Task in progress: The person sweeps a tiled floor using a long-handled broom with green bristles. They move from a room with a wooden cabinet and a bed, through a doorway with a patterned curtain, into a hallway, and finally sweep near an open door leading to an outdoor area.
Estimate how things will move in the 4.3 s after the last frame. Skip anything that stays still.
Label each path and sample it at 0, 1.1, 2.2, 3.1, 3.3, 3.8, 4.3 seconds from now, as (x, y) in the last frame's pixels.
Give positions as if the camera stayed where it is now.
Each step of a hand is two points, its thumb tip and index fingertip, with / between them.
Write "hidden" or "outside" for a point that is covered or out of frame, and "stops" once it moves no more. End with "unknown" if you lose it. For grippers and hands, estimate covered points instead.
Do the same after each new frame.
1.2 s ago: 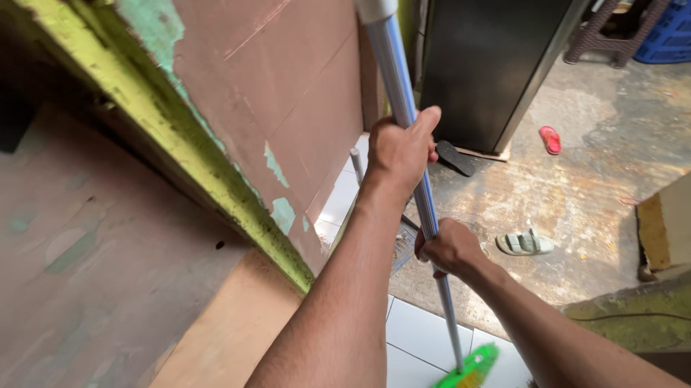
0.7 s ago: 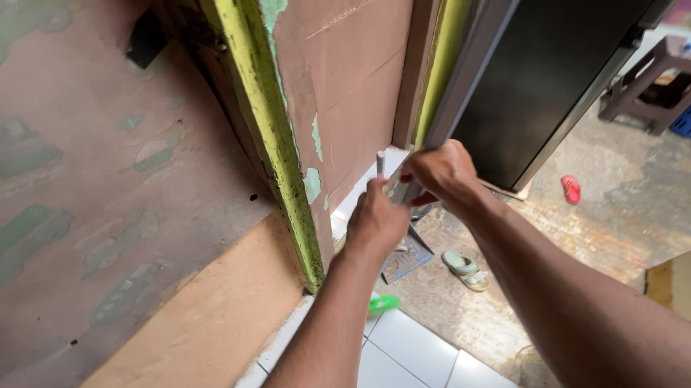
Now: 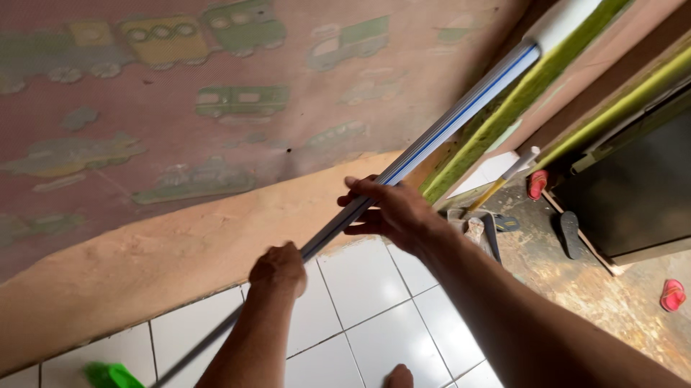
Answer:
long-handled broom with green bristles: (315, 246) (551, 198) (318, 267) (388, 206) (281, 246) (13, 339) outside
left hand: (290, 270)/(286, 259) (536, 210)/(509, 204) (324, 277)/(297, 278) (382, 182)/(384, 159) (261, 208)/(272, 227) outside outside
right hand: (353, 180)/(349, 194) (610, 153)/(610, 158) (345, 240)/(357, 236) (379, 207)/(389, 203) (285, 257)/(301, 241) (45, 317)/(86, 330) outside

